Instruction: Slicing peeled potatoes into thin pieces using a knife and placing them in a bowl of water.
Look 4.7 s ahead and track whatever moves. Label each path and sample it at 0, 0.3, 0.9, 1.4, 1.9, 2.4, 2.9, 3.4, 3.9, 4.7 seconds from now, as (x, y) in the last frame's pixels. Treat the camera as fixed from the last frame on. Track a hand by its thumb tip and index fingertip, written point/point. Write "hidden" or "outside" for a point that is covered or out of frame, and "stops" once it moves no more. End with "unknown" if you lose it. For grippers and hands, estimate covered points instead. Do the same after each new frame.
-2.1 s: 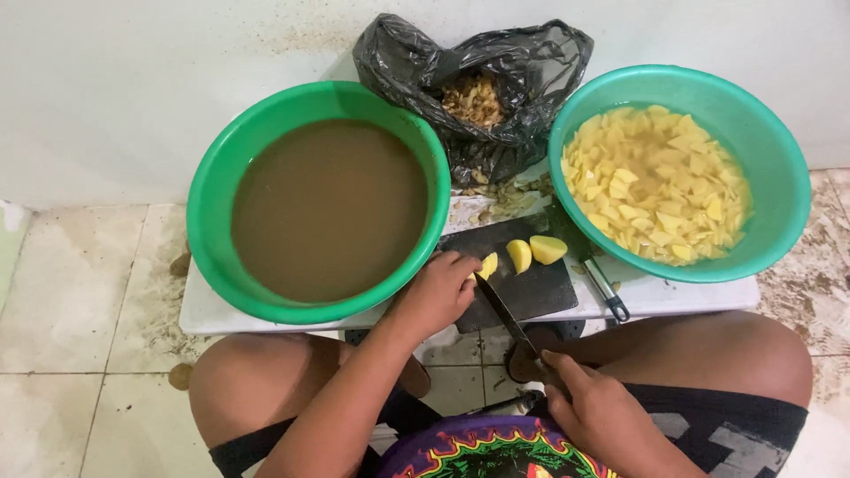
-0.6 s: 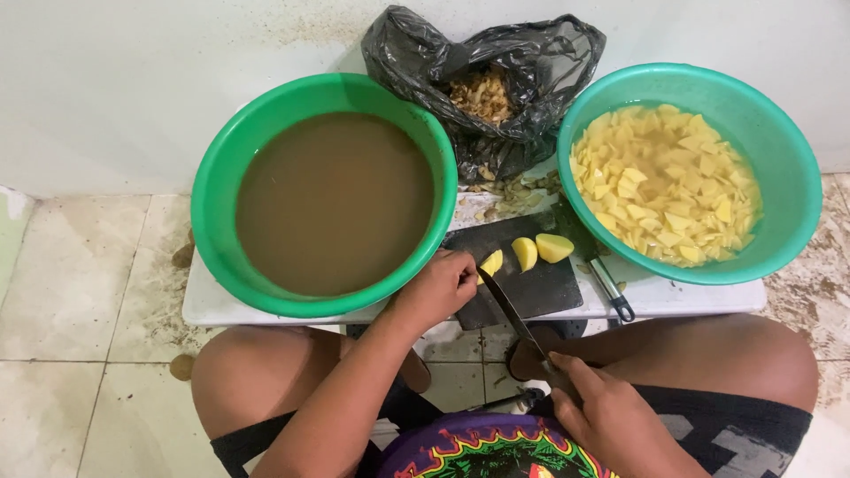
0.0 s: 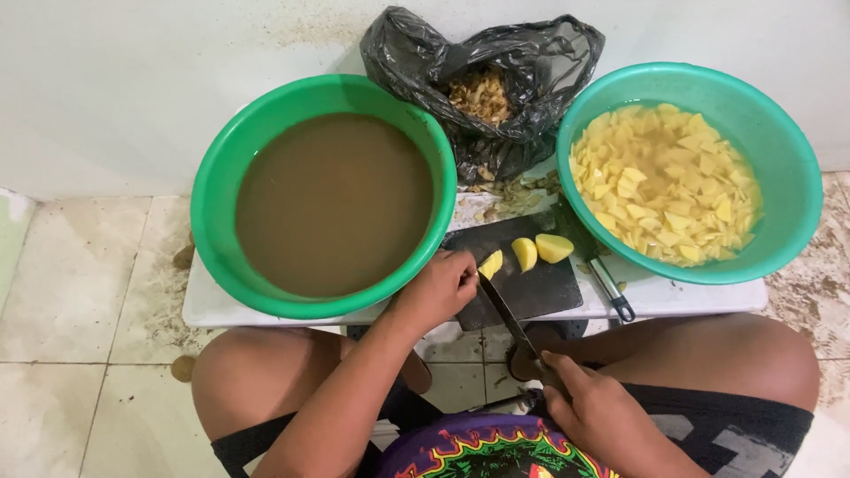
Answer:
kitchen knife with dark blade: (518, 333) (516, 330) (521, 328) (531, 325) (554, 315) (529, 323) (521, 325) stops
left hand: (468, 280)/(466, 276) (468, 278)/(477, 267) (467, 274)/(476, 264) (467, 278)/(474, 257) (477, 284)/(472, 271) (469, 281)/(461, 277) stops
right hand: (551, 398)/(547, 357) (549, 395)/(548, 352) (563, 393)/(559, 355) (572, 392)/(567, 351) (582, 368)/(579, 334) (566, 386)/(562, 345) (562, 394)/(558, 351) stops

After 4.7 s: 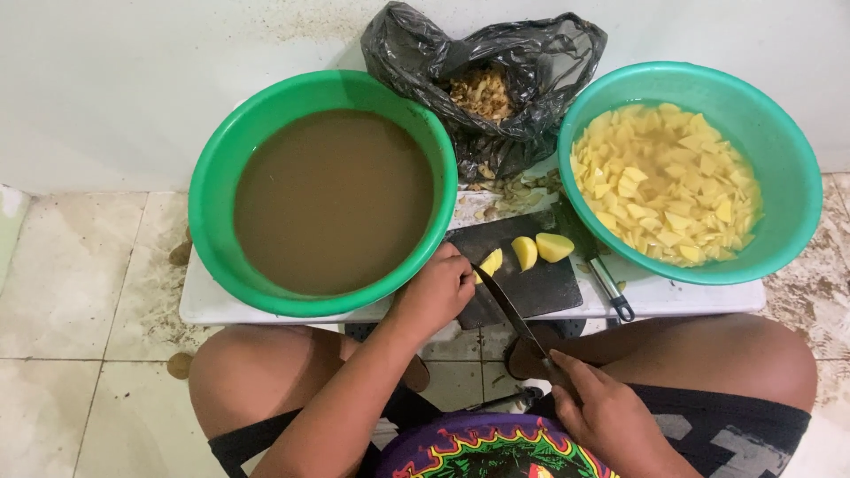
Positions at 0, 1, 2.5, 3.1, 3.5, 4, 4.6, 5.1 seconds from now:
kitchen knife with dark blade: (519, 325) (529, 337) (522, 334) (534, 341) (523, 330) (521, 332) (526, 340) (528, 339)
right hand: (561, 398)/(559, 354) (578, 412)/(572, 371) (560, 398)/(555, 357) (579, 413)/(574, 369) (568, 405)/(563, 362) (565, 407)/(561, 367) (569, 411)/(564, 371) (572, 407)/(565, 364)

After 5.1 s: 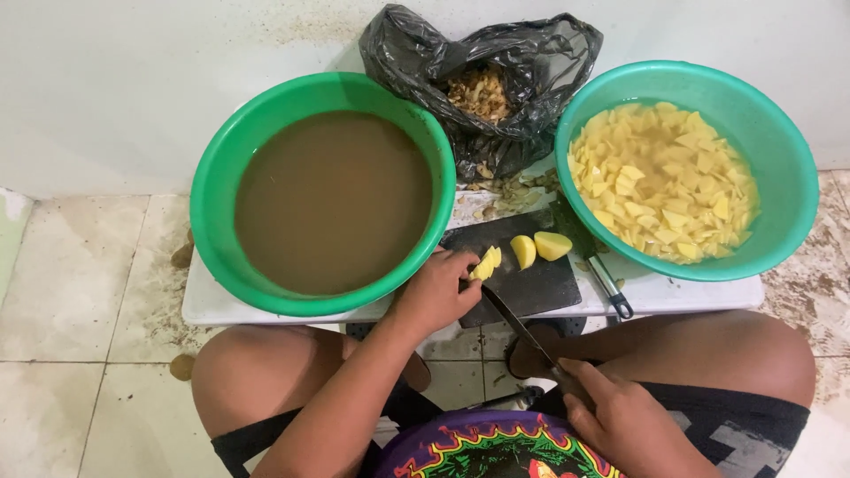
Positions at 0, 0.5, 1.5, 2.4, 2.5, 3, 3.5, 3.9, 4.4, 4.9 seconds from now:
kitchen knife with dark blade: (529, 339) (540, 337) (552, 332) (528, 316) (525, 318) (520, 317) stops
left hand: (472, 282)/(473, 266) (476, 288)/(474, 271) (474, 282)/(475, 265) (477, 285)/(485, 250) (479, 286)/(485, 252) (479, 286)/(480, 241) (482, 289)/(476, 237) (478, 297)/(481, 239) stops
right hand: (573, 406)/(566, 364) (590, 402)/(577, 368) (597, 397)/(586, 361) (548, 360)/(541, 337) (546, 360)/(538, 337) (542, 356)/(529, 337) (542, 354)/(531, 336) (548, 363)/(536, 342) (539, 354)/(522, 336) (541, 355)/(524, 338)

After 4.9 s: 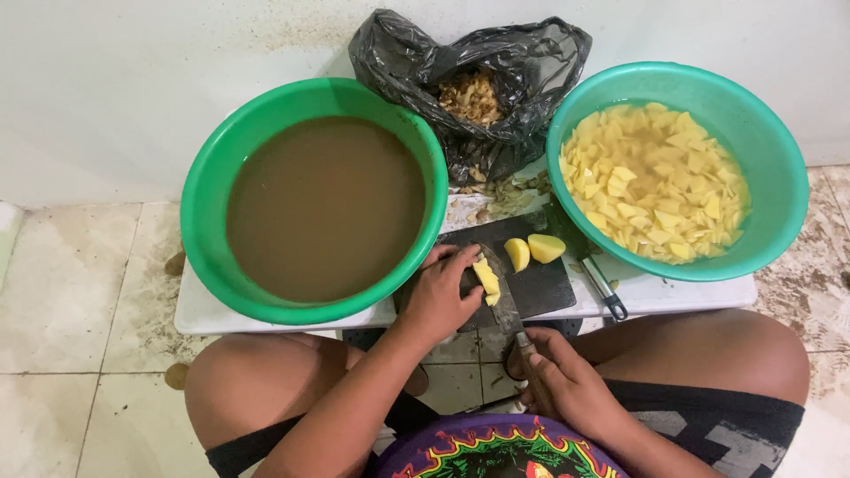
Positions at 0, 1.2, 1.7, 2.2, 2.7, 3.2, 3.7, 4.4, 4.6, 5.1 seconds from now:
peeled potato piece: (487, 279) (489, 278) (489, 278) (488, 280) (491, 289) (482, 300) stops
left hand: (474, 292)/(475, 248) (481, 300)/(476, 245) (480, 298)/(479, 249) (470, 283)/(475, 253) (468, 292)/(497, 265) (460, 298)/(480, 281) (461, 300)/(479, 278) (457, 292)/(467, 280) (458, 298)/(475, 276) (463, 302)/(478, 286)

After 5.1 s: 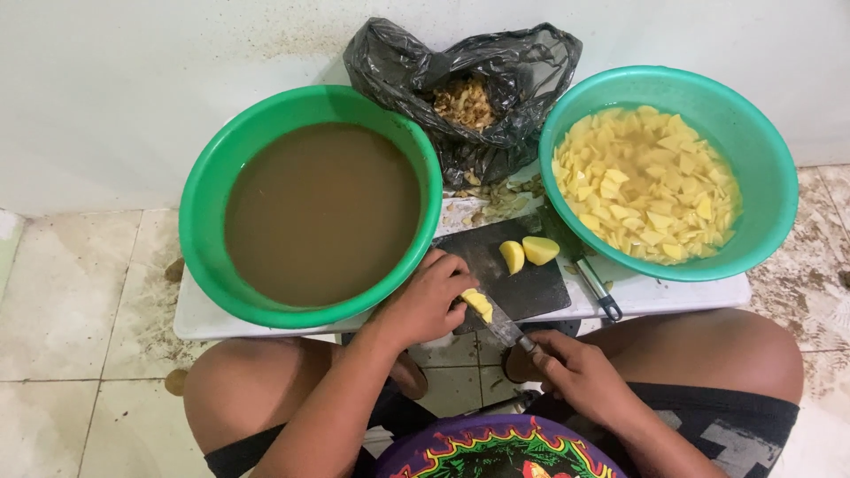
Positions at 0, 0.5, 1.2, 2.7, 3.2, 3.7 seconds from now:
kitchen knife with dark blade: (510, 332) (509, 332) (509, 332) (675, 240) (705, 228) (648, 257)
left hand: (459, 305)/(474, 289) (468, 314)/(484, 297) (479, 326)/(492, 309) (649, 467)/outside unknown
right hand: (539, 359)/(526, 346) (541, 360)/(525, 348) (539, 361)/(526, 347) (668, 316)/(695, 277) (685, 308)/(710, 271) (642, 331)/(671, 294)

